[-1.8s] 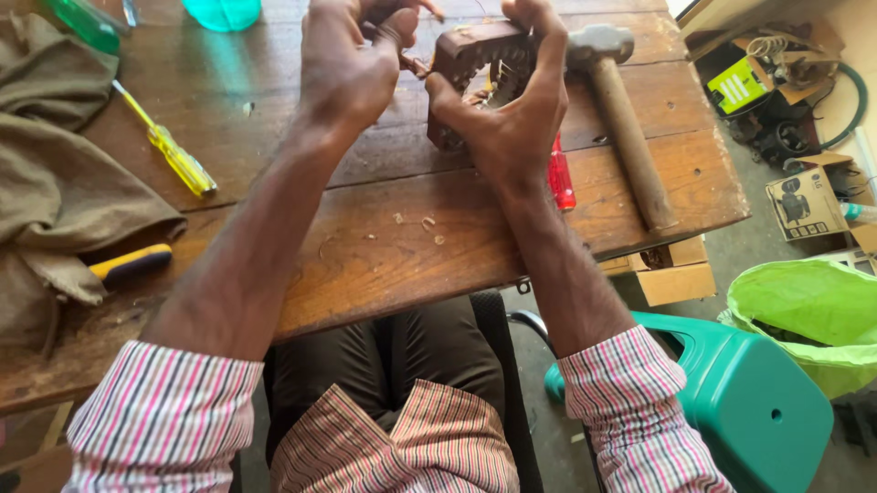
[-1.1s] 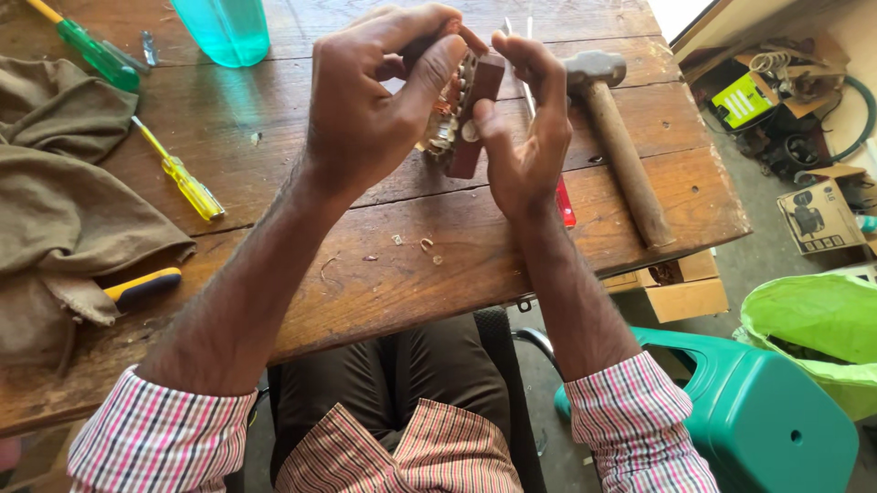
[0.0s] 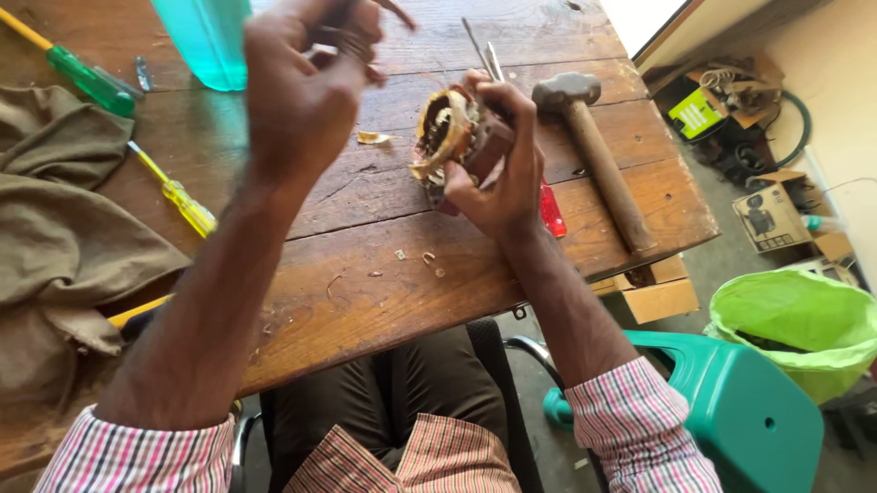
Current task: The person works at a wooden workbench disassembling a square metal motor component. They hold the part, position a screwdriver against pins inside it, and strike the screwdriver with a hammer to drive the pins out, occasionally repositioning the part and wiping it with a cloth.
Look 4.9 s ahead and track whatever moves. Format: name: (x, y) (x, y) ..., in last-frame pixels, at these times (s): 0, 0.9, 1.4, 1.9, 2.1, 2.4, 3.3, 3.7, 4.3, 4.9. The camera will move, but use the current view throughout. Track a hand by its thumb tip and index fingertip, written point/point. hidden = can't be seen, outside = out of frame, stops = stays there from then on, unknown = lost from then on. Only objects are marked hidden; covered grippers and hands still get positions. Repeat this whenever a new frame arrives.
square metal motor stator: (459, 142) (468, 185) (468, 185) (467, 186) (475, 182) (477, 185) (469, 176) (458, 171) (391, 86) (354, 84)
small copper wire bundle: (395, 11) (478, 107) (612, 249) hidden hidden hidden hidden hidden hidden hidden
left hand: (351, 37)/(359, 30) (458, 118)/(468, 102) (537, 243)/(552, 197) (451, 219)/(466, 198) (458, 210)/(470, 199) (466, 201)/(477, 195) (496, 220)/(482, 182) (484, 189)/(483, 186) (352, 28)/(370, 34) (289, 29)/(314, 30)
right hand: (460, 160)/(492, 89) (523, 200)/(556, 164) (671, 264)/(695, 248) (773, 297)/(780, 297) (735, 302)/(734, 298) (782, 283)/(774, 269) (557, 185)/(573, 153) (558, 192)/(576, 160) (565, 188)/(580, 159) (567, 189)/(581, 161)

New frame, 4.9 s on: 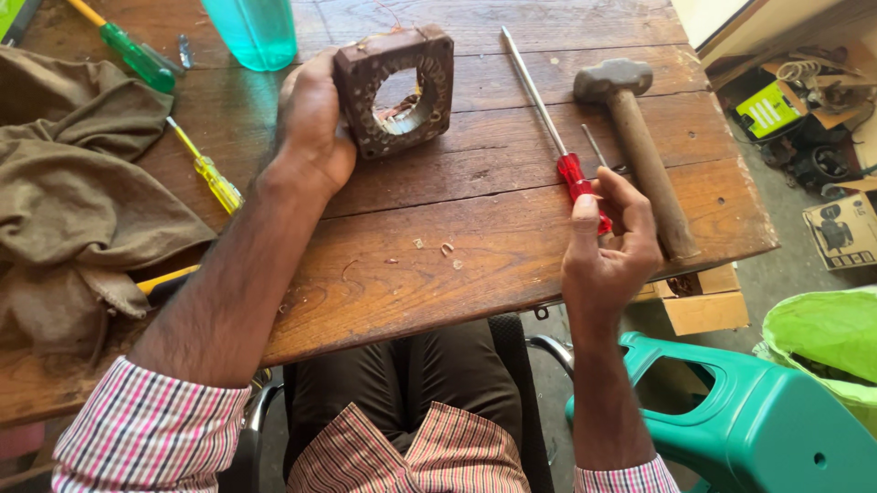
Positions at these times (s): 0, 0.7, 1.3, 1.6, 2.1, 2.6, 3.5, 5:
thin metal pin: (596, 148) (584, 161) (576, 168) (573, 169) (546, 169) (535, 171) (394, 61) (420, 74)
hammer with wooden handle: (639, 151) (639, 151) (639, 151) (639, 151) (639, 151) (639, 151) (639, 151) (601, 126)
left hand: (342, 44)/(364, 46) (432, 87)/(415, 38) (420, 107)/(391, 0) (423, 102)/(405, 10) (417, 132)/(404, 6) (423, 102)/(393, 12) (432, 71)/(408, 20) (415, 65)/(422, 41)
right hand: (589, 199)/(605, 173) (598, 193)/(600, 172) (584, 191)/(589, 175) (584, 190)/(588, 175) (570, 193)/(575, 172) (554, 196)/(564, 176) (412, 85)/(414, 63) (546, 178)/(558, 200)

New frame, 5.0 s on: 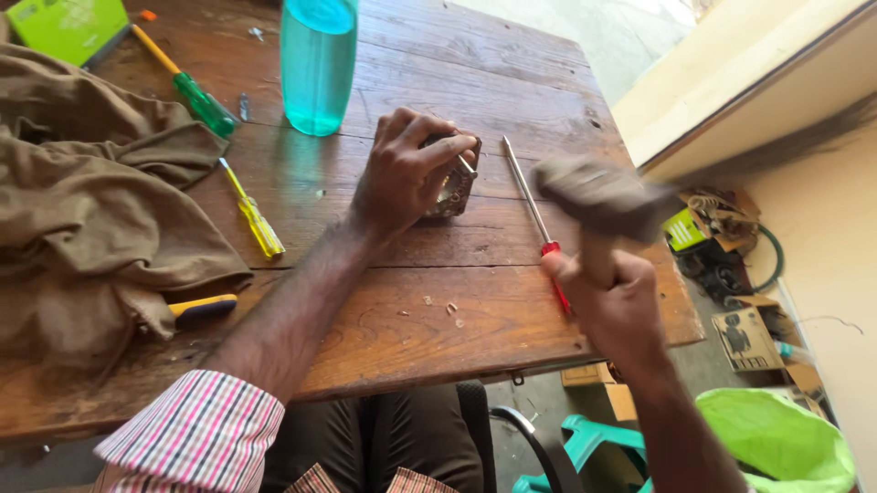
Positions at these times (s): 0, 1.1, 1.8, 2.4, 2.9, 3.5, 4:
hammer with wooden handle: (600, 226) (582, 268) (553, 244) (526, 236) (570, 215) (601, 223) (608, 247)
left hand: (461, 158)/(472, 142) (456, 165)/(462, 152) (458, 161)/(467, 143) (455, 166)/(470, 147) (463, 169)/(467, 130) (472, 185)/(465, 123) (468, 178)/(463, 146)
right hand: (560, 260)/(566, 279) (531, 252)/(537, 259) (528, 260)/(544, 271) (517, 258)/(529, 252) (553, 251)/(566, 258) (576, 231)/(623, 208) (464, 183)/(465, 162)

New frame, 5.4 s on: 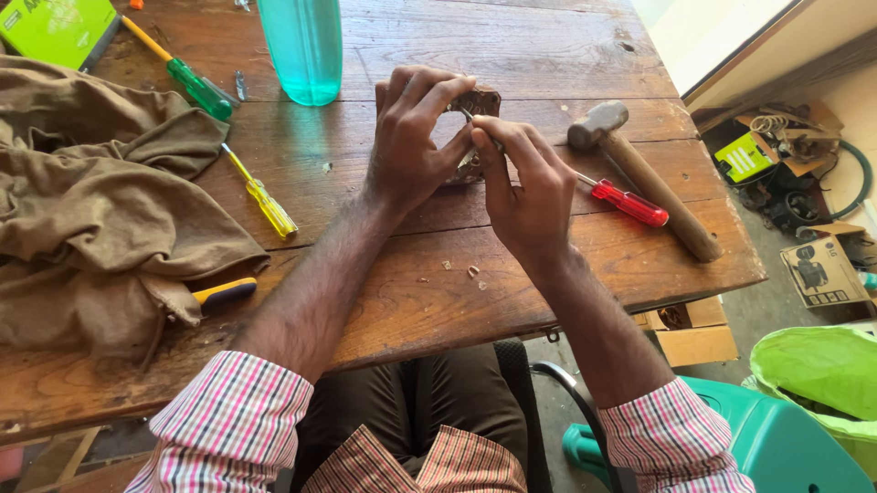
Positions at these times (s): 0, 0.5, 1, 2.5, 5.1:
square metal motor stator: (459, 134) (459, 136) (461, 137) (462, 137) (476, 158)
thin metal pin: (469, 115) (489, 113) (490, 123) (492, 117) (508, 154)
hammer with wooden handle: (640, 175) (640, 175) (643, 152) (603, 164) (704, 232)
left hand: (486, 126)/(469, 82) (473, 116)/(482, 90) (478, 118)/(481, 101) (466, 114)/(475, 98) unknown
right hand: (480, 129)/(482, 114) (557, 123)/(569, 104) (629, 161)/(658, 169) (570, 197)/(594, 216) (379, 345)/(353, 249)

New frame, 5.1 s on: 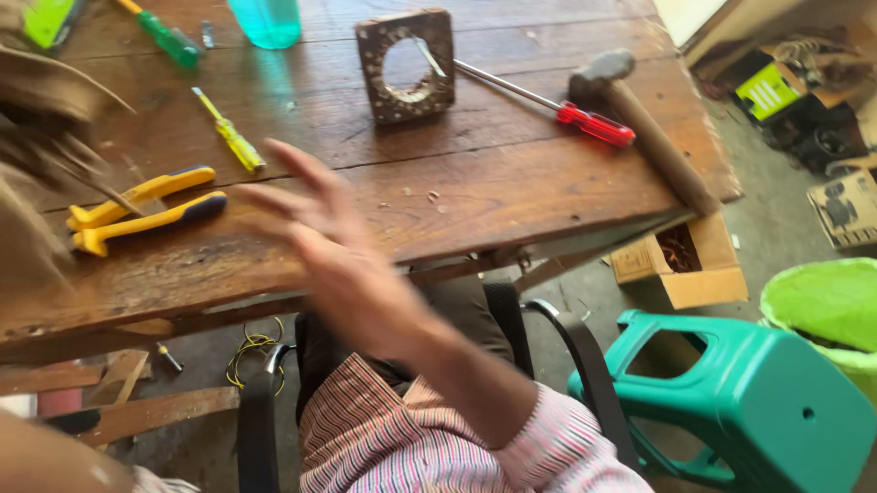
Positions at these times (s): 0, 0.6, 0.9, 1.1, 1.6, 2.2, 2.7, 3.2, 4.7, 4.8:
brown cloth: hidden (236, 353) (344, 248) (510, 212) (720, 418) (644, 387) (621, 388) (727, 345) (102, 146) (102, 146)
right hand: (295, 226)/(283, 156) (264, 487)/(192, 444) (376, 239)/(325, 197) (551, 202)/(513, 152) (708, 439)/(681, 389) (623, 410)/(605, 388) (583, 387)/(571, 370) (732, 326)/(734, 324) (457, 89)/(468, 67) (434, 92)/(447, 55)

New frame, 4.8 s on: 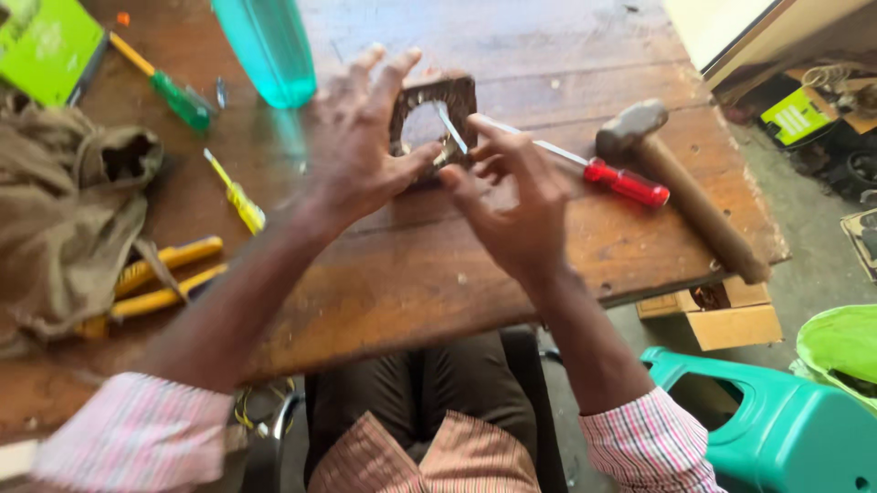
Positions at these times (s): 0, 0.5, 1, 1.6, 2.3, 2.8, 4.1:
thin metal pin: (452, 129) (511, 139) (471, 124) (463, 116) (476, 119) stops
hammer with wooden handle: (678, 183) (678, 183) (678, 183) (678, 183) (678, 183) (666, 166) (574, 181)
left hand: (442, 148)/(417, 50) (427, 113)/(418, 70) (457, 125)/(438, 72) (467, 118)/(451, 71) (463, 111)/(463, 92) (456, 111)/(461, 90) (462, 94)/(461, 82)
right hand: (457, 158)/(473, 121) (507, 145)/(527, 136) (484, 147)/(503, 139) (473, 135)/(483, 125) (474, 137)/(502, 111) (668, 177)/(697, 162) (552, 203)/(579, 175)

